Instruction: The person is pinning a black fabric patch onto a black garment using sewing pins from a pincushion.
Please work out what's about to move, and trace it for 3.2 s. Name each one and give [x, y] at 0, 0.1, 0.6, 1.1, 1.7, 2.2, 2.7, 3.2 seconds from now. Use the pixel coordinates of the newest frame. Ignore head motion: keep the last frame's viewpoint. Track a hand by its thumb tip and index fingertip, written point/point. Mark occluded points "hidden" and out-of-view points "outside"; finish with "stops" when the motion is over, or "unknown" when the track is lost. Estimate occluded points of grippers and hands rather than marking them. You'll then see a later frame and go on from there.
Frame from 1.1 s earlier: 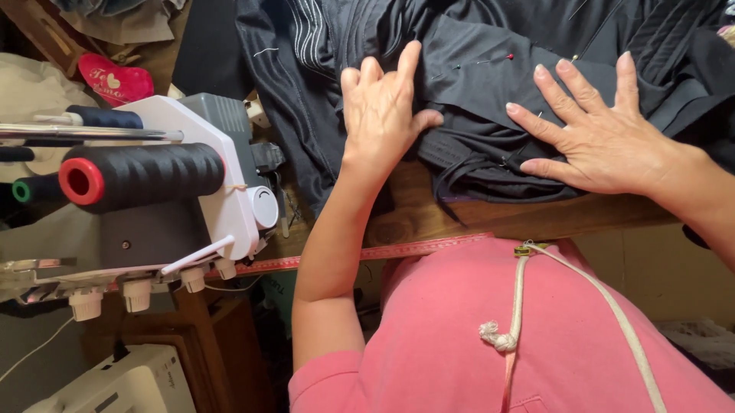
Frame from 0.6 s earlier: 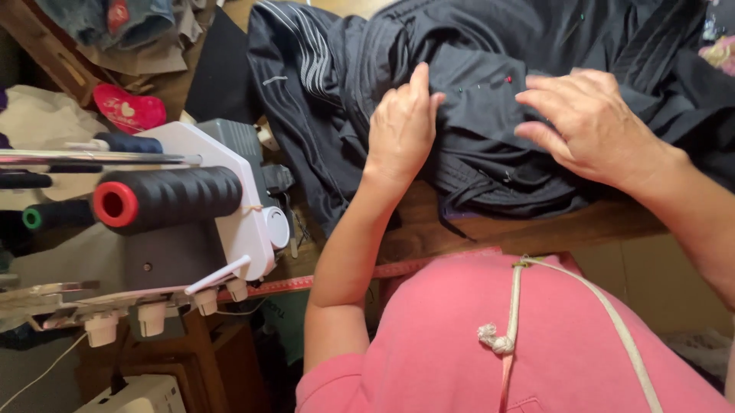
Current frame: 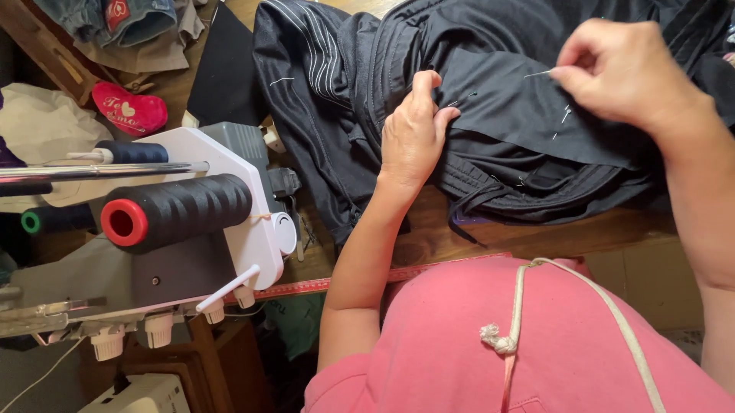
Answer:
red-headed sewing pin: [540, 73] [548, 66] [590, 28] [579, 58] stops
teal-headed sewing pin: [465, 99] [465, 99] [465, 99] [462, 102] [571, 50] stops
black fabric patch: [534, 109] [536, 107] [536, 108] [499, 124] [521, 103] [508, 111] stops
left hand: [456, 111]/[434, 86] [455, 111]/[435, 83] [450, 111]/[438, 84] [448, 110]/[436, 84] [435, 121]/[449, 80] [488, 178]/[421, 80] [514, 147]/[454, 69] [488, 132]/[439, 111]
right hand: [559, 70]/[566, 68] [584, 46]/[590, 45] [586, 35]/[601, 26] [477, 95]/[484, 89] [544, 108]/[547, 76] [532, 158]/[517, 109] [536, 166]/[522, 113] [534, 167]/[519, 116]

